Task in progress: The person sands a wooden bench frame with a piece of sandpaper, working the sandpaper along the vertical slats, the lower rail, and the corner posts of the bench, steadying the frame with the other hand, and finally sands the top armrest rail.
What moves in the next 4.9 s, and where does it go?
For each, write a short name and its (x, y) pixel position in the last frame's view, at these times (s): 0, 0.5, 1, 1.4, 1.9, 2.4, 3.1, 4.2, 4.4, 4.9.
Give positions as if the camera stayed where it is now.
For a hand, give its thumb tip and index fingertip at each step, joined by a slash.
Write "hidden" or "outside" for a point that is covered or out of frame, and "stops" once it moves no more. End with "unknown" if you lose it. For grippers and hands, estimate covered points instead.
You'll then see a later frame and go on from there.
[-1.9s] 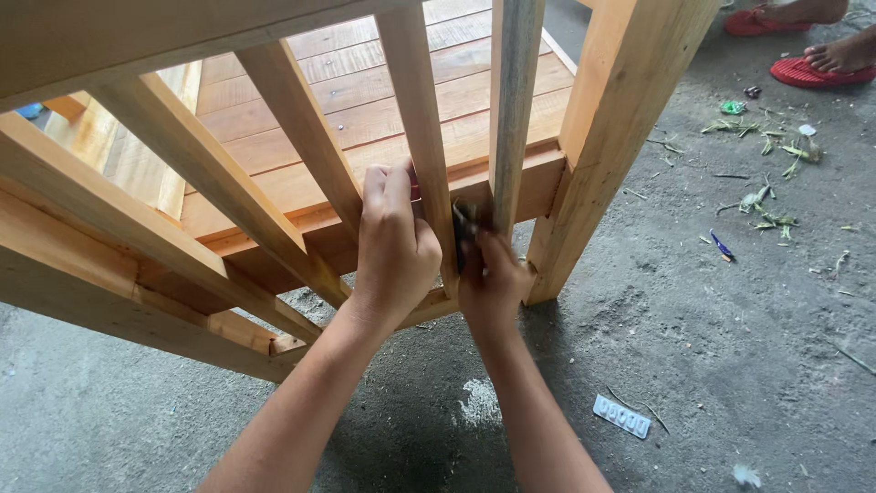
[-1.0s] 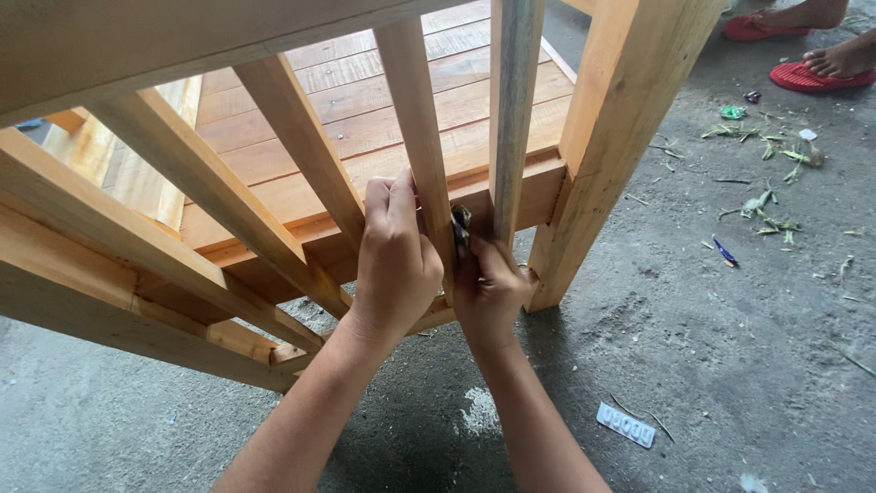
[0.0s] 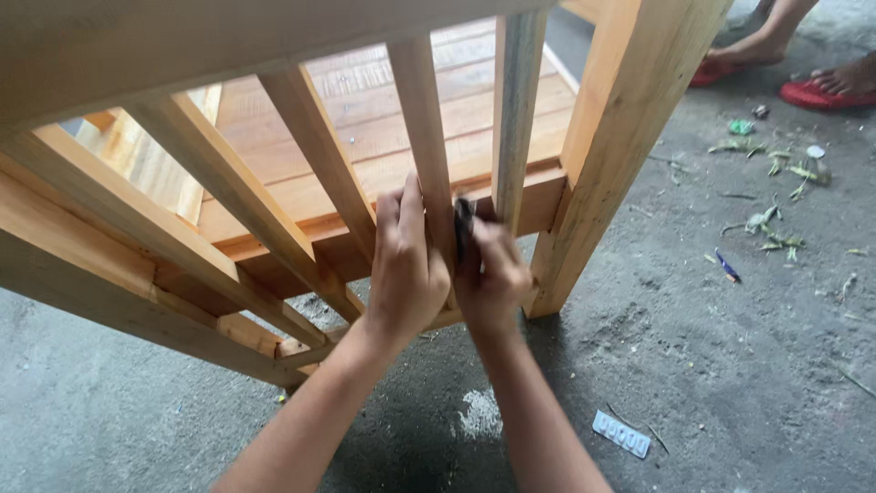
folded dark sandpaper: (464, 226) (473, 247) (453, 235) (471, 220) (474, 218) (472, 217) (473, 219) (482, 205) (481, 197) (481, 198)
left hand: (423, 236)/(412, 172) (485, 266)/(474, 265) (450, 241)/(440, 229) (474, 235)/(463, 224) (474, 236)/(463, 220) (476, 236)/(466, 231) (475, 235)/(469, 231) (481, 233)/(477, 226) (479, 218)/(472, 207) (487, 229)/(471, 206)
right hand: (477, 239)/(471, 227) (483, 272)/(484, 256) (523, 232)/(512, 209) (554, 128)/(640, 87) (563, 145)/(645, 110) (557, 142)/(648, 99) (551, 153)/(649, 106) (549, 175)/(622, 164) stops

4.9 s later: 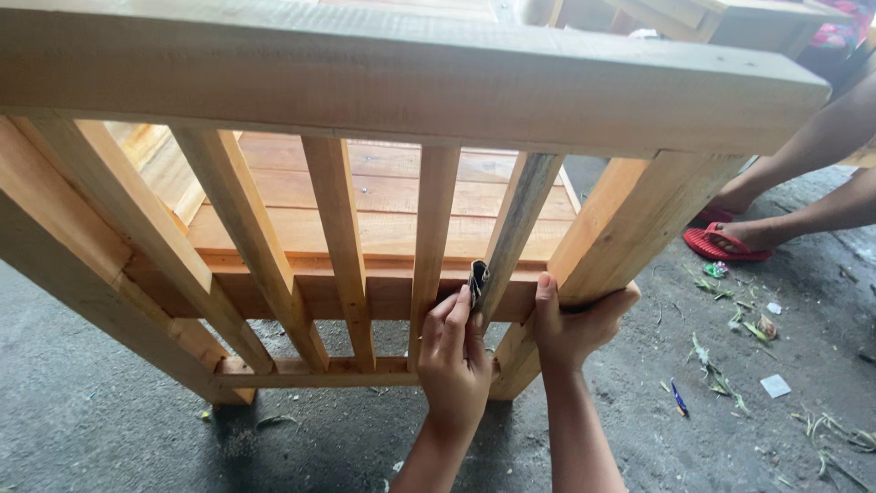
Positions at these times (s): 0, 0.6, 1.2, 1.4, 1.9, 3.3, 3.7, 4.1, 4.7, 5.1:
folded dark sandpaper: (478, 283) (469, 281) (471, 284) (461, 300) (463, 292) (478, 284) (483, 273) (469, 299) (466, 300) (456, 314)
left hand: (476, 313)/(467, 289) (464, 314)/(458, 291) (470, 314)/(461, 298) (457, 323)/(454, 319) (464, 318)/(455, 313) (464, 321)/(466, 311) (470, 308)/(467, 294) (462, 320)/(462, 311) (461, 324)/(459, 324) (462, 335)/(456, 339)

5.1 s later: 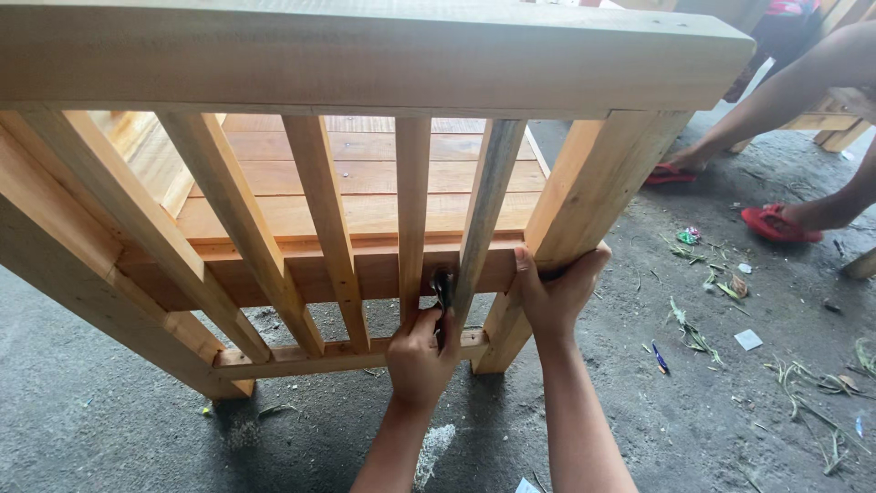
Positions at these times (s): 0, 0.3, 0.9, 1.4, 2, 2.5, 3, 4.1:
folded dark sandpaper: (442, 292) (431, 280) (445, 279) (446, 299) (443, 277) (438, 267) (436, 269) (432, 299)
left hand: (449, 312)/(444, 316) (438, 301)/(431, 305) (450, 305)/(444, 287) (448, 327)/(441, 299) (435, 307)/(431, 291) (403, 278)/(395, 266) (408, 275)/(402, 260) (413, 275)/(403, 266)
right hand: (516, 249)/(580, 243) (521, 255)/(579, 236) (443, 293)/(461, 260) (458, 286)/(452, 277) (434, 295)/(439, 287) (440, 282)/(449, 270) (441, 288)/(444, 280) (433, 304)/(437, 296)

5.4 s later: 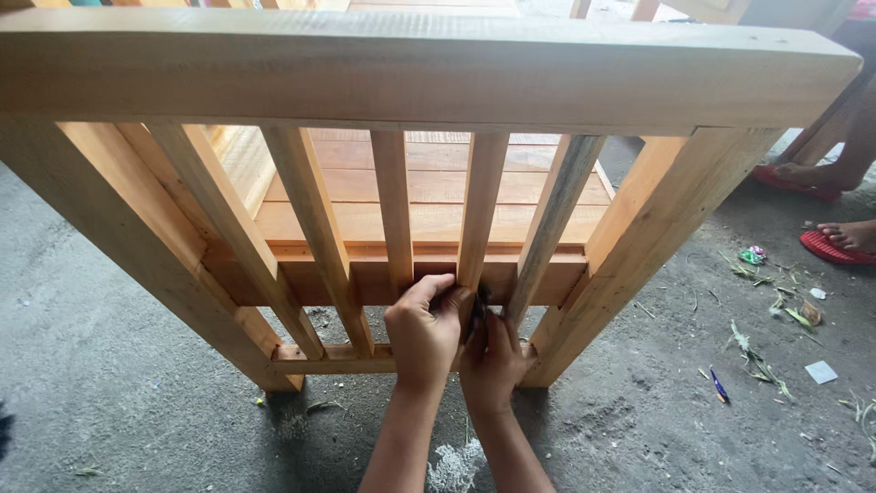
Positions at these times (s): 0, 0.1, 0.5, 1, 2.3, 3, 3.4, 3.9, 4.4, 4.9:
folded dark sandpaper: (478, 310) (480, 303) (481, 304) (481, 291) (535, 303) (553, 246) (544, 255) (545, 261) (539, 308) (566, 292)
left hand: (461, 286)/(452, 274) (461, 286)/(452, 273) (462, 284)/(454, 274) (444, 284)/(446, 265) (498, 297)/(497, 272) (506, 292)/(504, 276) (505, 291)/(502, 279) (509, 291)/(505, 280) (521, 280)/(514, 270) (522, 289)/(521, 275)
right hand: (483, 309)/(486, 298) (482, 306)/(485, 295) (479, 312)/(482, 305) (484, 297)/(484, 283) (534, 305)/(539, 293) (550, 286)/(554, 281) (543, 294)/(545, 287) (536, 291)/(546, 276) (541, 308)/(542, 304) (563, 296)/(565, 291)

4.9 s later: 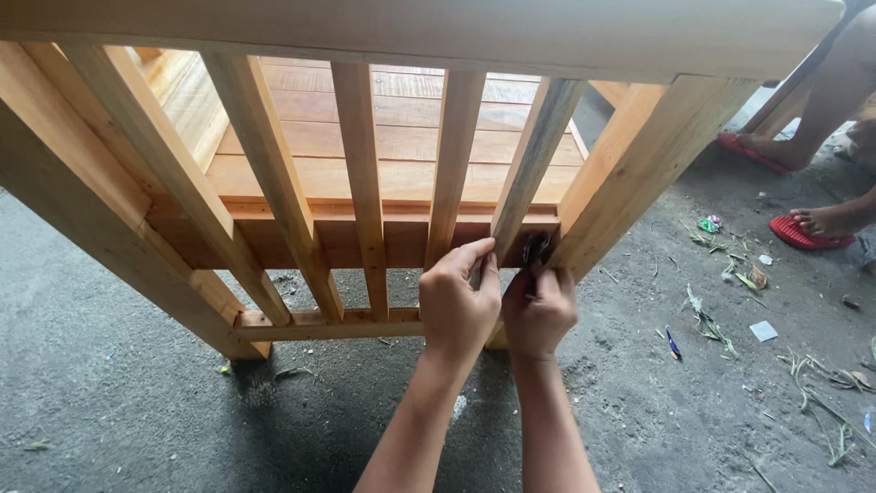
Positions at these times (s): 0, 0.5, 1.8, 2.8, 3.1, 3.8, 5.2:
folded dark sandpaper: (535, 257) (540, 260) (516, 258) (537, 230) (536, 253) (518, 267) (521, 283)
left hand: (492, 254)/(491, 240) (523, 270)/(520, 263) (511, 267)/(513, 264) (521, 269)/(523, 259) (522, 272)/(526, 260) (511, 284)/(510, 282) (515, 287)/(520, 285)
right hand: (532, 261)/(534, 257) (527, 279)/(539, 269) (563, 260)/(552, 240) (573, 274)/(564, 254) (574, 276)/(562, 253) (574, 280)/(561, 254) (577, 282)/(571, 251)

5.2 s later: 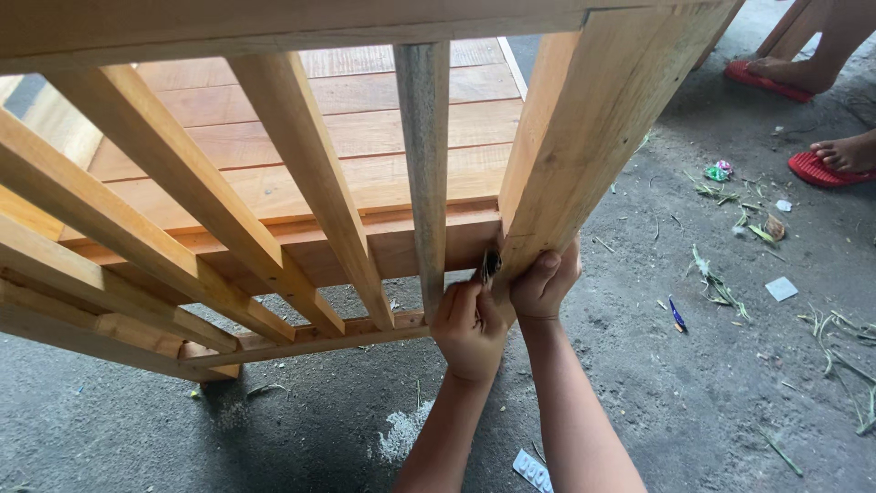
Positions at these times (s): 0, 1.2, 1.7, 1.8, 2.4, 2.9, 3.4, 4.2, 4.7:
folded dark sandpaper: (489, 267) (499, 218) (444, 254) (508, 187) (380, 16) outside outside outside outside
left hand: (482, 272)/(487, 269) (488, 229)/(493, 216) (460, 258)/(453, 259) (463, 270)/(445, 243) (260, 88)/outside (207, 12)/outside (187, 5)/outside outside outside
right hand: (553, 258)/(551, 220) (557, 221)/(556, 198) (457, 246)/(473, 213) (484, 208)/(503, 192) (403, 82)/(412, 42) (316, 2)/outside (343, 5)/outside (349, 0)/outside (349, 8)/outside

